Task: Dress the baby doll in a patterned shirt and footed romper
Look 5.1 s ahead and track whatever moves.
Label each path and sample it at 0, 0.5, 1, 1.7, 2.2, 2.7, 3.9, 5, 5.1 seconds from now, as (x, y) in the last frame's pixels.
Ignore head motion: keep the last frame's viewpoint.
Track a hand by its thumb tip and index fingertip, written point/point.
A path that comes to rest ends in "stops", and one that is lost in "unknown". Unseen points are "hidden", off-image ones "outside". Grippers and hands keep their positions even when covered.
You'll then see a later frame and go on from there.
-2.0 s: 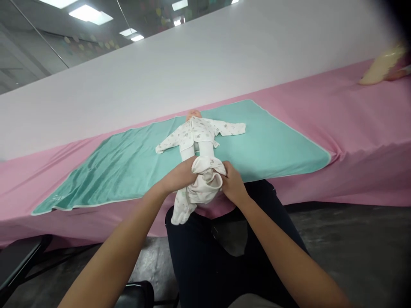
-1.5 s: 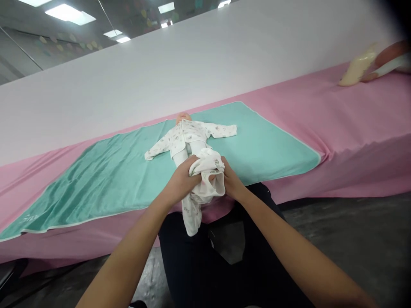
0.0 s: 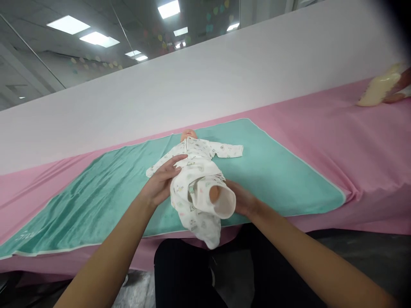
left hand: (185, 171)/(189, 159) (196, 158)/(192, 161) (174, 162)/(173, 155) (172, 169)/(172, 150) (182, 169)/(186, 167) (186, 169)/(190, 168) (188, 171)/(191, 165) (187, 173)/(190, 165) (185, 177)/(191, 168)
right hand: (214, 182)/(204, 180) (214, 164)/(209, 161) (208, 168)/(206, 168) (187, 169)/(187, 163) (185, 165)/(189, 165) (187, 162)/(188, 161) (190, 163)/(188, 166) (194, 173)/(191, 174) (194, 176)/(186, 175)

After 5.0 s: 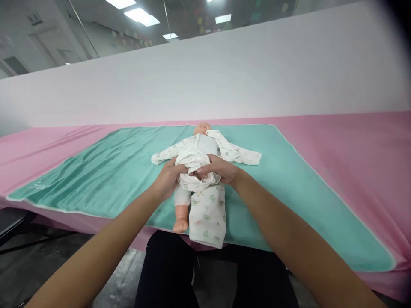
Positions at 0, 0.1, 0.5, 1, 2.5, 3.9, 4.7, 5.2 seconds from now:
white patterned baby pants: (202, 192) (203, 197) (192, 224) (192, 222) (192, 202) (188, 205) (190, 203) (186, 205)
left hand: (191, 171)/(197, 163) (187, 175)/(197, 167) (169, 236)/(168, 210) (157, 227)/(159, 218) (196, 157)/(191, 152) (180, 162)/(183, 157) (183, 160)/(189, 162) (181, 162)/(184, 164)
right hand: (199, 173)/(195, 173) (199, 177)/(190, 173) (189, 209)/(191, 199) (189, 206)/(197, 198) (204, 152)/(210, 163) (202, 181)/(215, 178) (202, 163)/(201, 159) (190, 174)/(202, 173)

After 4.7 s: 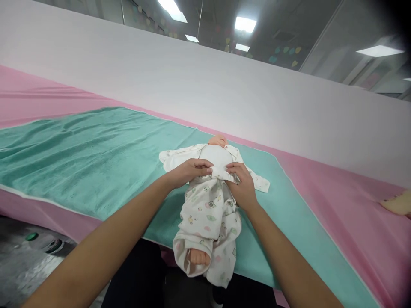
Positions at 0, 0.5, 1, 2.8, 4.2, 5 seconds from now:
white patterned baby pants: (209, 221) (209, 224) (208, 219) (211, 207) (210, 203) (211, 207)
left hand: (213, 171)/(214, 174) (212, 173)/(211, 175) (200, 170)/(201, 165) (194, 176)/(201, 172) (205, 164)/(202, 162) (205, 154)/(197, 159)
right hand: (226, 178)/(227, 174) (218, 189)/(227, 190) (236, 181)/(240, 185) (236, 185)/(231, 179) (233, 171)/(231, 171) (235, 157)/(234, 161)

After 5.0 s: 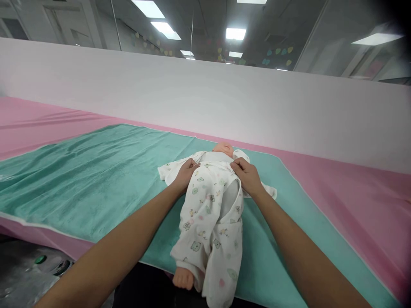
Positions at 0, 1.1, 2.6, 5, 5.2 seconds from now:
left hand: (201, 164)/(194, 170) (213, 170)/(211, 170) (202, 173)/(206, 171) unknown
right hand: (233, 165)/(232, 169) (222, 170)/(223, 171) (236, 177)/(231, 182) (233, 179)/(230, 176) (239, 181)/(233, 175)

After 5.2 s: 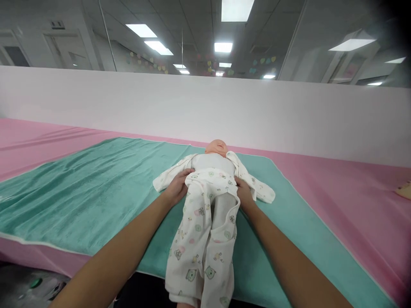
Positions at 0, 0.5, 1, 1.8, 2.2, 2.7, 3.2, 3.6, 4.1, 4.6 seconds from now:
white patterned baby pants: (206, 231) (205, 231) (203, 224) (203, 220) (203, 223) (200, 230) (203, 222) (197, 239) (201, 235) (199, 234)
baby doll: (213, 171) (209, 180) stops
right hand: (230, 185)/(224, 180) (229, 179)/(227, 180) (223, 169)/(226, 173) (208, 162)/(214, 163) (199, 166)/(204, 167) (217, 210)/(216, 203) (192, 291)/(186, 287) outside outside (232, 184)/(229, 185)

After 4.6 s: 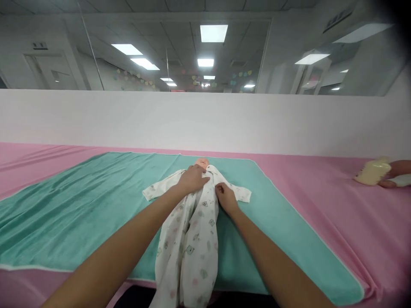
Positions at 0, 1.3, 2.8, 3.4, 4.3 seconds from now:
white patterned baby pants: (190, 235) (191, 233) (195, 243) (197, 246) (193, 237)
white patterned baby shirt: (200, 177) (201, 176) (185, 179) (188, 180) (195, 181)
left hand: (206, 177)/(205, 174) (196, 170)/(196, 167) (176, 194)/(185, 190) (178, 197)/(187, 194) (177, 185)/(176, 188)
right hand: (217, 186)/(215, 187) (217, 181)/(218, 183) (209, 184)/(210, 179) (189, 174)/(194, 175) (219, 198)/(216, 192)

